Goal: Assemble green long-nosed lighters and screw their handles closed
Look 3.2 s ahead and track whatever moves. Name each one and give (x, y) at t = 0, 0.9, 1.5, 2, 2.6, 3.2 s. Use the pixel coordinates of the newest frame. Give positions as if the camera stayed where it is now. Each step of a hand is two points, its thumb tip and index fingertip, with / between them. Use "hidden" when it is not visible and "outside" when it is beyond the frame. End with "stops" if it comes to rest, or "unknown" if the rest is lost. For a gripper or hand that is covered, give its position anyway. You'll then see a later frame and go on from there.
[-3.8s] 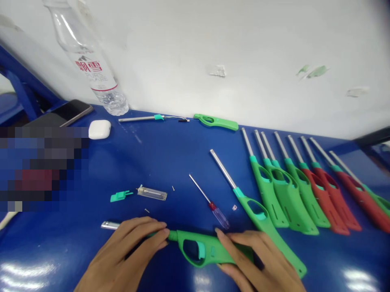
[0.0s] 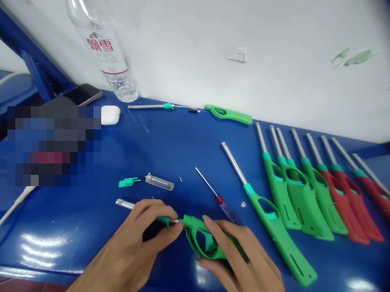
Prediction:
green long-nosed lighter: (192, 224) (189, 227) (189, 227) (189, 233) (189, 242) (196, 248)
left hand: (149, 231)/(186, 226) (166, 227)/(181, 211) (148, 229)/(184, 223) (155, 228)/(185, 227) (156, 244)/(180, 231) (167, 258)/(190, 239)
right hand: (207, 255)/(204, 221) (202, 252)/(198, 223) (204, 254)/(198, 222) (203, 260)/(198, 225) (200, 272)/(198, 234) outside/(207, 243)

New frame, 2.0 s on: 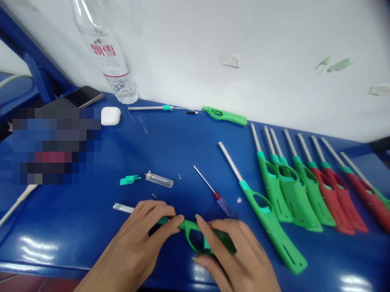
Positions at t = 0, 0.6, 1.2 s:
green long-nosed lighter: (188, 226) (188, 235) (195, 240)
left hand: (155, 223)/(185, 221) (157, 238)/(179, 226) (167, 250)/(190, 233)
right hand: (202, 251)/(197, 219) (199, 263)/(197, 228) outside/(205, 235)

